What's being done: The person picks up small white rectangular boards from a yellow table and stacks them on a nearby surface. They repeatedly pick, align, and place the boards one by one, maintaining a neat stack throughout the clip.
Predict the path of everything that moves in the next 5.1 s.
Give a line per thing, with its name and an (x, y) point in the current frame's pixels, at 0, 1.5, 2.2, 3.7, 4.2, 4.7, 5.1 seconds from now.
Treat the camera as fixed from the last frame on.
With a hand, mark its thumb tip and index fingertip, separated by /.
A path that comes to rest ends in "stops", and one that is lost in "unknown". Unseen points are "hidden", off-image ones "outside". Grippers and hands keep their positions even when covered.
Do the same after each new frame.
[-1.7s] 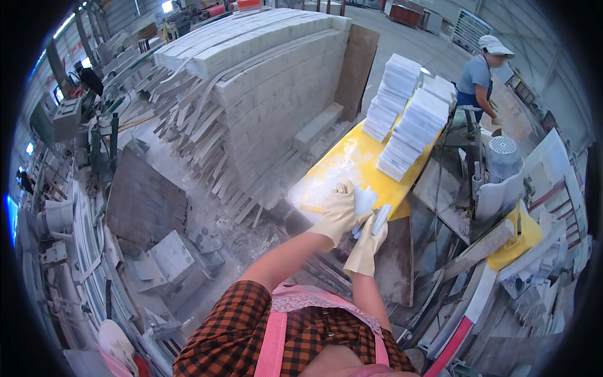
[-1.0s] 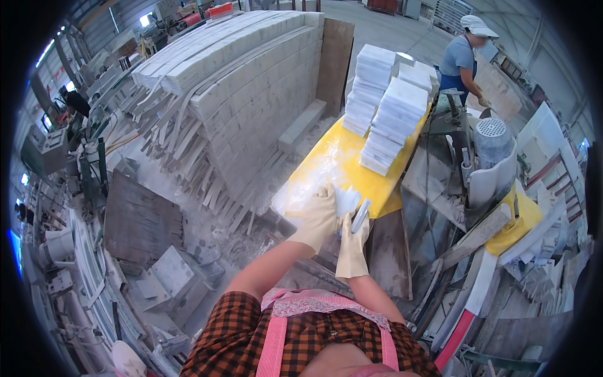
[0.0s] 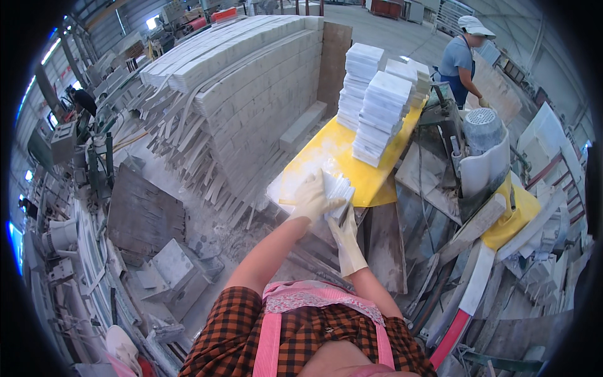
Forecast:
bunch of small white marble tiles: (336, 193) (337, 194) (326, 197) (322, 197) (326, 197) (341, 196) (346, 201)
left hand: (342, 202)/(315, 169) (329, 215)/(329, 171) (301, 187)/(294, 183) (323, 195)/(288, 176) (324, 220)/(325, 168) (336, 214)/(334, 170) (331, 223)/(335, 174)
right hand: (326, 218)/(349, 200) (322, 221)/(328, 209) (348, 171)/(334, 172) (333, 173)/(322, 171) (331, 172)/(323, 170) (350, 177)/(343, 175) (360, 189)/(356, 188)

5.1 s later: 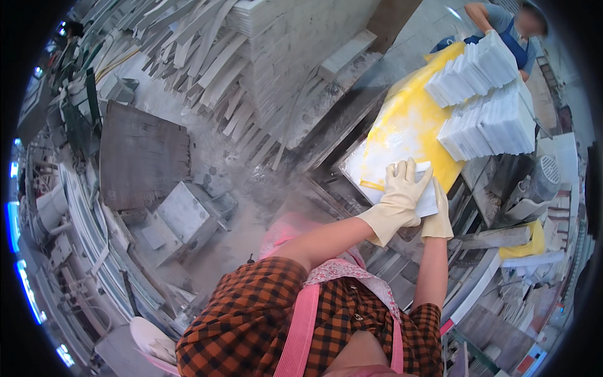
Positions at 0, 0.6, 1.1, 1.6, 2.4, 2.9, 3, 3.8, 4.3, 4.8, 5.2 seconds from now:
bunch of small white marble tiles: (422, 191) (414, 192) (366, 124) (330, 84) (333, 73) (334, 67) (333, 64) (322, 72) (326, 68) (323, 71) (322, 72)
left hand: (410, 219)/(427, 166) (398, 223)/(425, 174) (341, 152)/(390, 114) (305, 111)/(346, 99) (309, 88)/(335, 86) (312, 86)/(329, 74) (310, 92)/(317, 79) (303, 85)/(305, 94) (307, 95)/(313, 93) (304, 86)/(305, 94) (301, 88)/(304, 93)
right hand: (435, 179)/(427, 171) (423, 178)/(415, 171) (389, 124)/(379, 115) (340, 103)/(332, 100) (331, 84)/(332, 86) (331, 83)/(338, 86) (327, 78)/(339, 80) (329, 81)/(333, 85) (329, 82)/(330, 92) (324, 81)/(324, 91) (333, 79)/(335, 87)

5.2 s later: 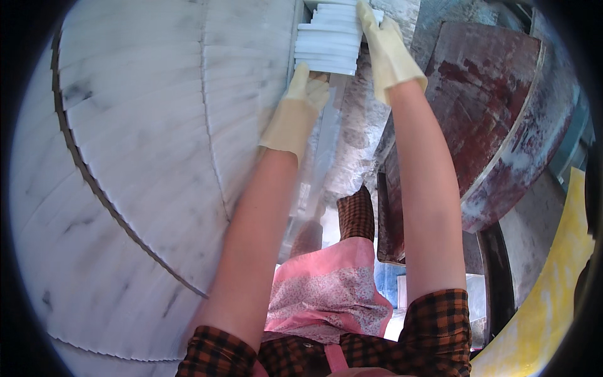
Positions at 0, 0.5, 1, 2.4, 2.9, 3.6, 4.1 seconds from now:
bunch of small white marble tiles: (331, 40) (327, 40) (312, 40) (325, 41) stops
left hand: (301, 73)/(313, 71) (305, 74)/(310, 73) (314, 106)/(322, 83) (301, 142)/(305, 125) (303, 137)/(307, 117) (294, 115)/(305, 98) (278, 113)/(296, 101)
right hand: (361, 7)/(375, 12) (345, 14)/outside (318, 24)/outside (306, 25)/outside (390, 24)/(393, 12) (415, 25)/(409, 15) (334, 33)/(354, 6)

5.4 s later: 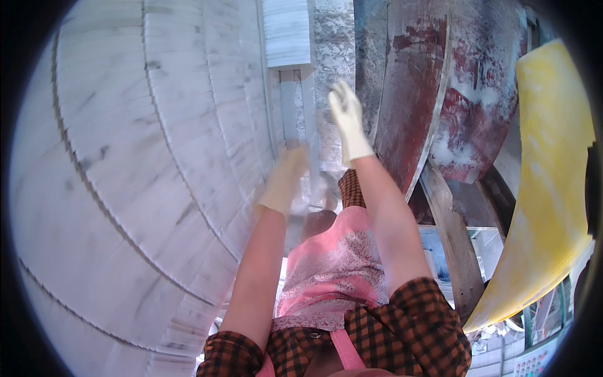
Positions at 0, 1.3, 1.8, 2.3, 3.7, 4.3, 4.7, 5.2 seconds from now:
single small white marble tile: (340, 96) (371, 202) (421, 288) (420, 278) (430, 282) (519, 301) (523, 292) (533, 290)
left hand: (307, 159)/(307, 150) (298, 235)/(303, 223) (309, 241)/(307, 227) (305, 200)/(298, 190) (322, 217)/(324, 212) outside/(436, 372) (543, 320)/(537, 307) (538, 320)/(534, 311)
right hand: (324, 93)/(335, 76) (364, 198)/(364, 188) (419, 297)/(421, 286) (431, 275)/(429, 267) (430, 281)/(431, 273) (505, 300)/(514, 307) (516, 289)/(527, 295) (526, 289)/(537, 294)

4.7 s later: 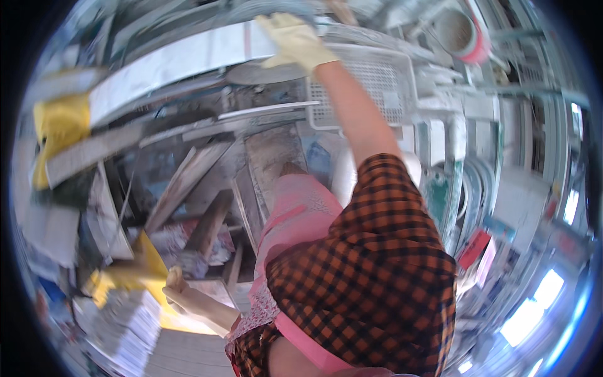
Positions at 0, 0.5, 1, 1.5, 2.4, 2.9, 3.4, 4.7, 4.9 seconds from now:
single small white marble tile: (262, 40) (226, 46) (235, 40) (191, 289) (210, 323) (213, 323) (212, 325) (204, 316) (206, 316)
long white marble slab: (168, 62) (168, 62) (168, 62) (168, 62) (145, 78) (135, 83) (131, 85) (112, 99) (110, 95)
left hand: (161, 287)/(172, 271) (162, 262)/(173, 249) (186, 259)/(191, 247) (195, 299)/(192, 280) (204, 327)/(203, 326) (204, 327)/(206, 325) (205, 331)/(205, 324) (199, 318)/(198, 319) (199, 320)/(199, 321)
right hand: (268, 63)/(260, 20) (240, 68)/(227, 19) (250, 56)/(222, 24) (204, 287)/(171, 294) (236, 58)/(204, 40) (203, 58)/(180, 57) (190, 64)/(168, 57) (164, 235)/(156, 229) (145, 116)/(136, 101)

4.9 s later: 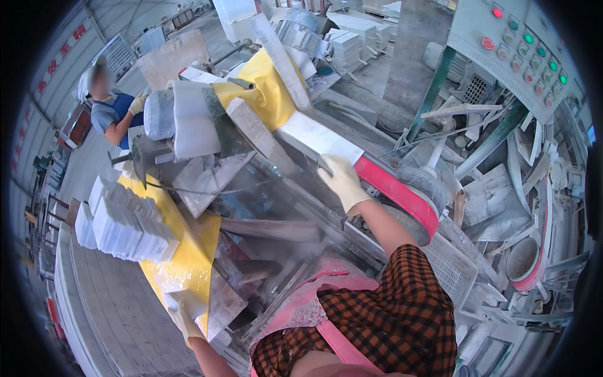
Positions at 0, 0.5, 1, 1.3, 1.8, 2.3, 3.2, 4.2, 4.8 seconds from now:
long white marble slab: (320, 138) (321, 140) (321, 141) (323, 141) (323, 142) (324, 143) (323, 143) (327, 145) (329, 147)
right hand: (319, 173)/(322, 158) (337, 174)/(343, 153) (340, 175)/(347, 155) (341, 177)/(348, 156) (344, 178)/(352, 159) (349, 179)/(355, 159) (354, 178)/(359, 162) (360, 176)/(365, 167) (369, 172)/(371, 164)

